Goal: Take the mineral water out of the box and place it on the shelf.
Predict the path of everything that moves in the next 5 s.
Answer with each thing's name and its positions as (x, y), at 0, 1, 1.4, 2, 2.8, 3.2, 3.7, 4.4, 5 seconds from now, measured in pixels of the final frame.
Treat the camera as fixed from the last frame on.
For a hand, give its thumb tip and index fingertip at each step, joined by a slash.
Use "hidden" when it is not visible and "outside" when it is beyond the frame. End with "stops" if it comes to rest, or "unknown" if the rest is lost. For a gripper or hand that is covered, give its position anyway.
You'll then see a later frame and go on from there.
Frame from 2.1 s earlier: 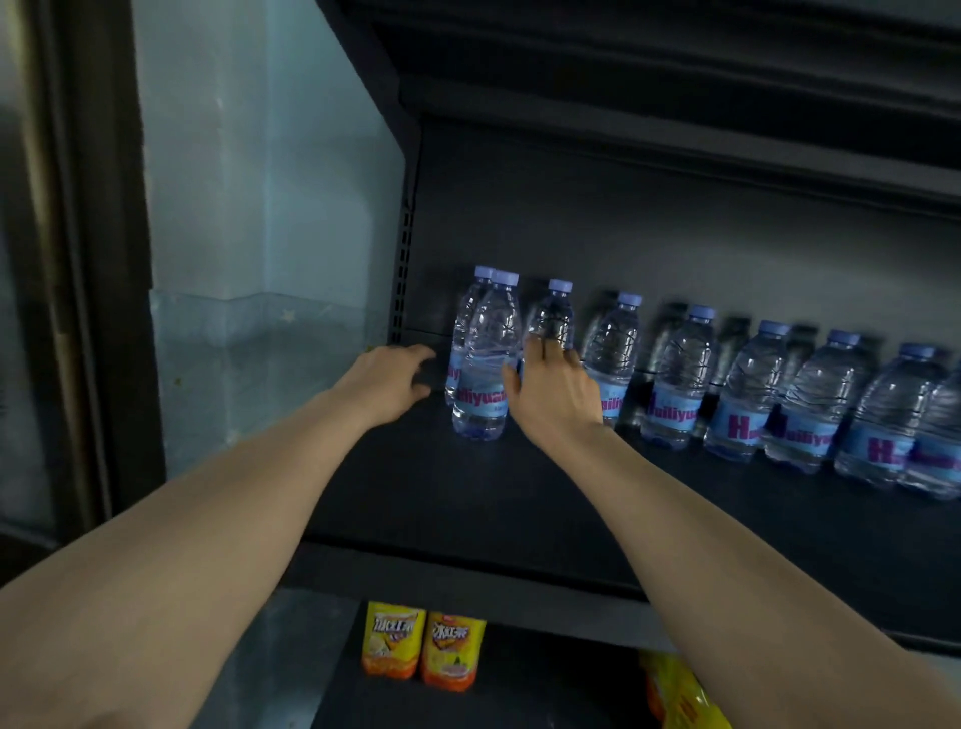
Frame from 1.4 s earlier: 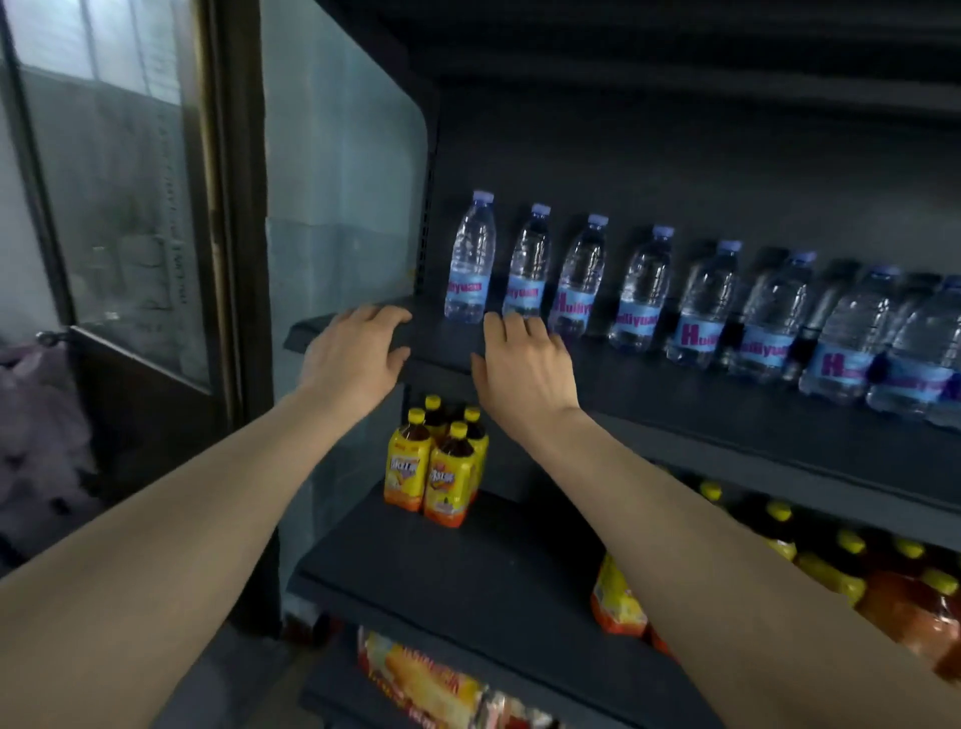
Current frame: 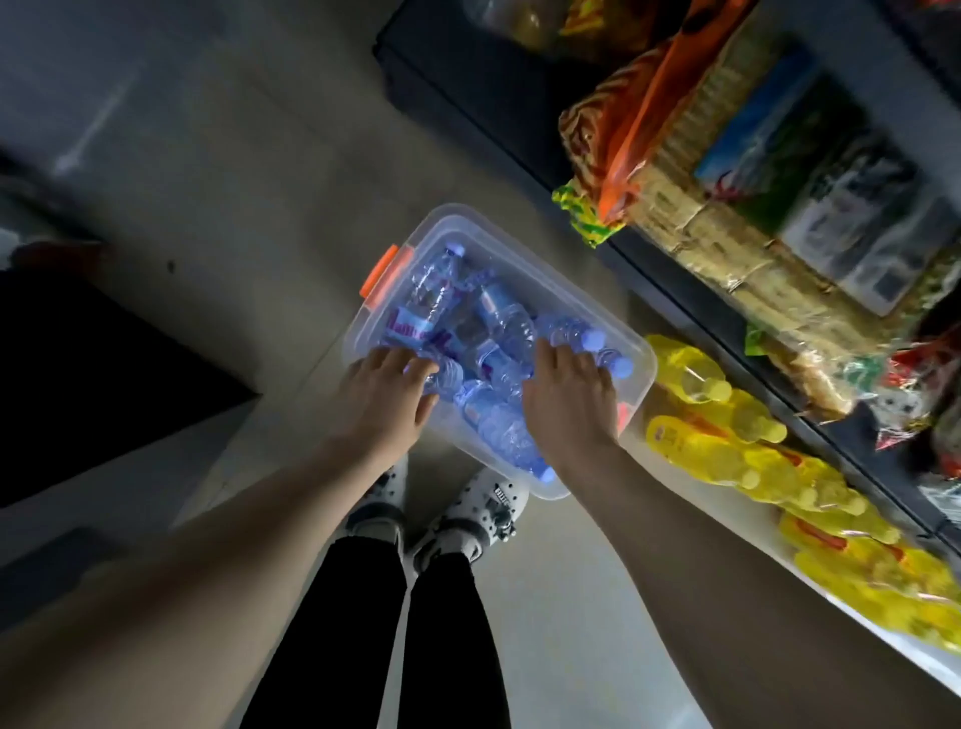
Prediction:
clear water bottle with blue label: (508, 319) (501, 312) (529, 342) hidden hidden hidden hidden hidden hidden
left hand: (424, 408)/(424, 378) (441, 388)/(428, 381) (396, 439)/(391, 407) unknown
right hand: (540, 402)/(550, 357) (531, 383)/(525, 315) (559, 310)/(569, 284) unknown

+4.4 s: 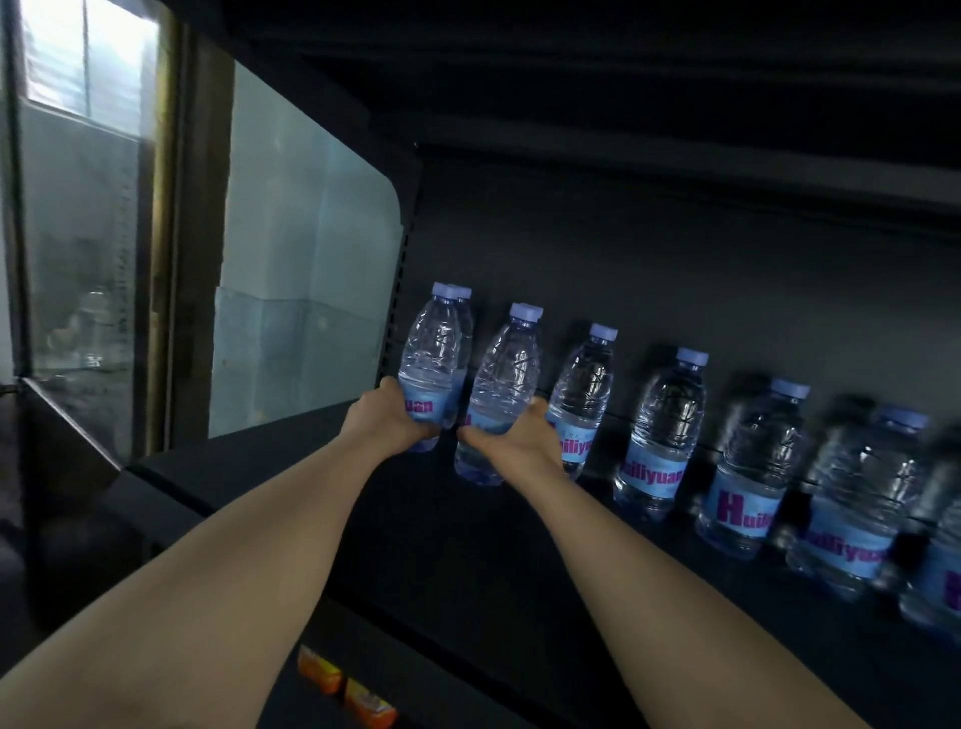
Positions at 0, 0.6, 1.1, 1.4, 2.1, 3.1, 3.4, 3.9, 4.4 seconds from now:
left hand: (445, 433)/(407, 399) (436, 435)/(401, 410) (403, 449)/(390, 411) (330, 536)/(333, 473) outside outside outside outside outside
right hand: (460, 426)/(515, 405) (462, 425)/(515, 405) (492, 459)/(524, 418) (460, 546)/(495, 490) outside outside outside outside outside

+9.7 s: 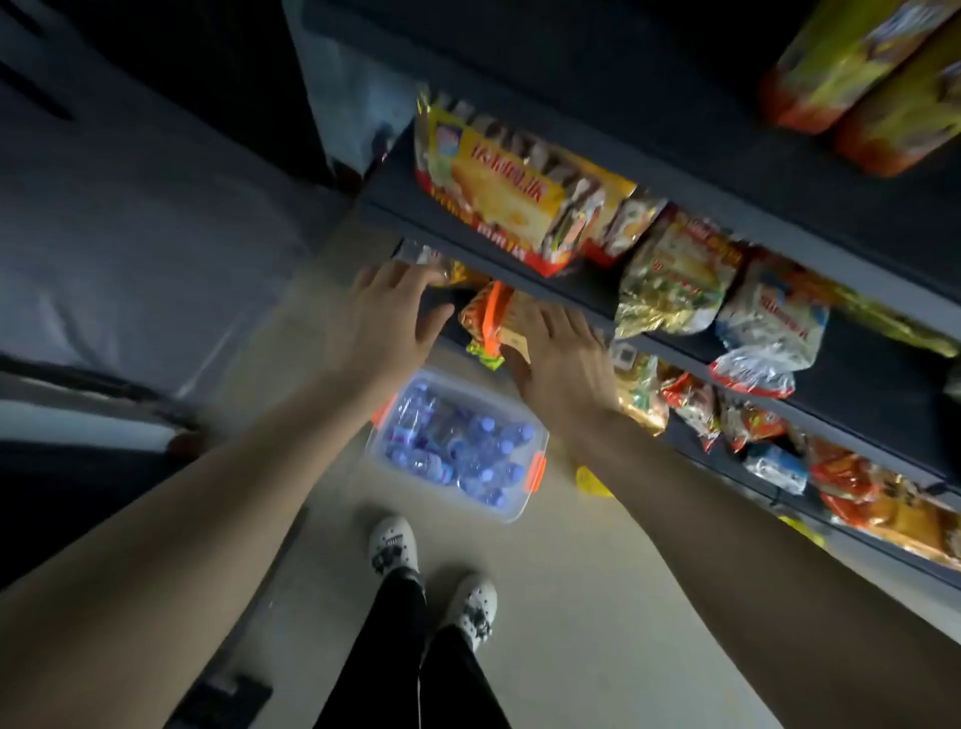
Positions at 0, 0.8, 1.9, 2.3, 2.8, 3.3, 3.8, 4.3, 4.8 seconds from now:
clear water bottle with blue label: (482, 428) (482, 428) (500, 396) (590, 260) outside hidden hidden hidden hidden
left hand: (443, 304)/(430, 281) (427, 467)/(421, 461) (404, 481)/(397, 468) (455, 383)/(453, 335) (754, 92)/outside unknown
right hand: (513, 346)/(521, 318) (483, 451)/(491, 421) (501, 406)/(513, 381) (593, 257)/(640, 201) unknown

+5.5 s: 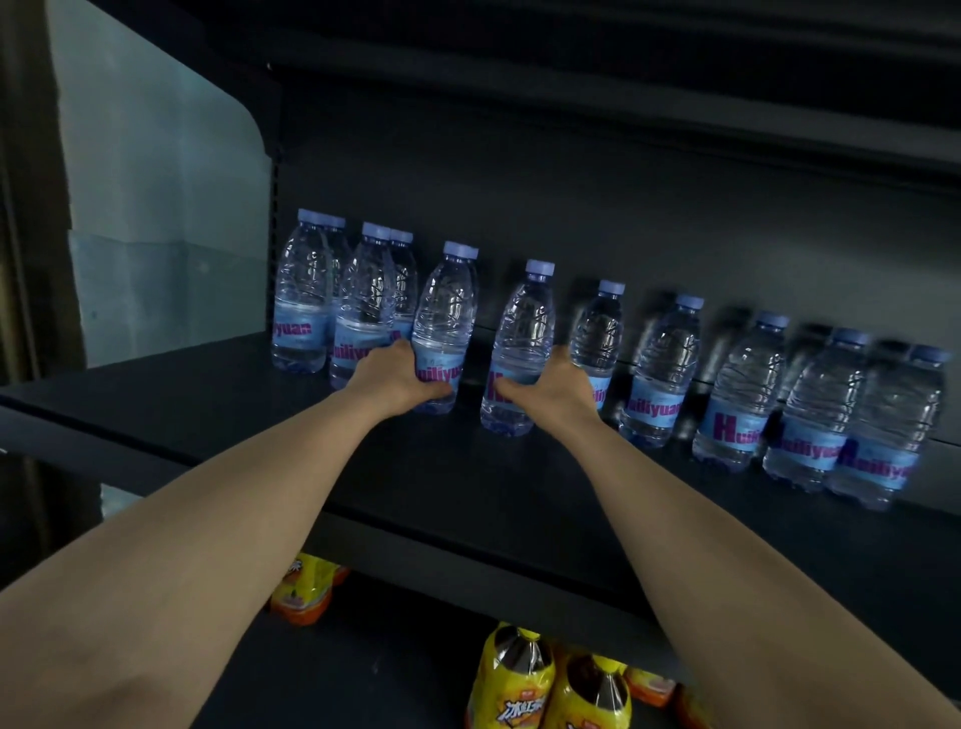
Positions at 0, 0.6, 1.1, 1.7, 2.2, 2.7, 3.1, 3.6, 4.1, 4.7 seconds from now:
left hand: (454, 393)/(423, 358) (430, 392)/(408, 365) (359, 435)/(343, 376) outside outside outside outside outside outside outside
right hand: (499, 378)/(543, 357) (505, 396)/(555, 380) (432, 452)/(491, 421) outside outside outside outside outside outside outside

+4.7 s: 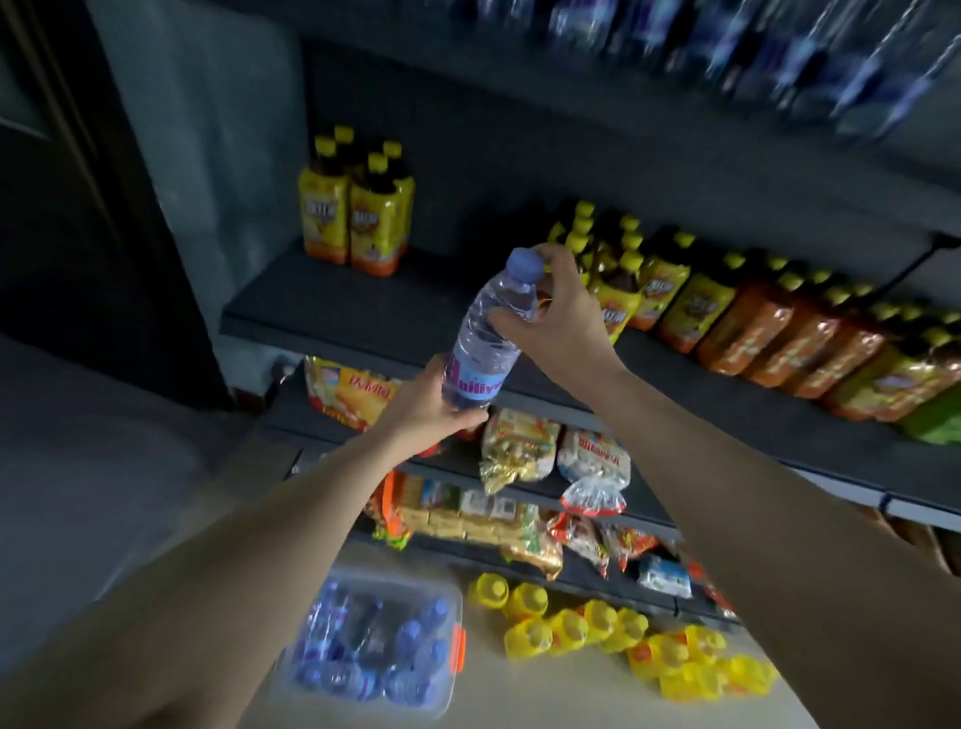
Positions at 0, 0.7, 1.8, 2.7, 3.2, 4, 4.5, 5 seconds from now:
clear water bottle with blue label: (491, 332) outside outside outside outside outside hidden hidden
left hand: (488, 416)/(465, 370) (595, 125)/(564, 92) outside outside outside (470, 147)/(480, 101) (364, 463)/(369, 440) (320, 641)/(319, 620)
right hand: (498, 313)/(525, 264) outside outside outside outside (550, 180)/(560, 127) (443, 476)/(436, 439) (402, 624)/(395, 594)

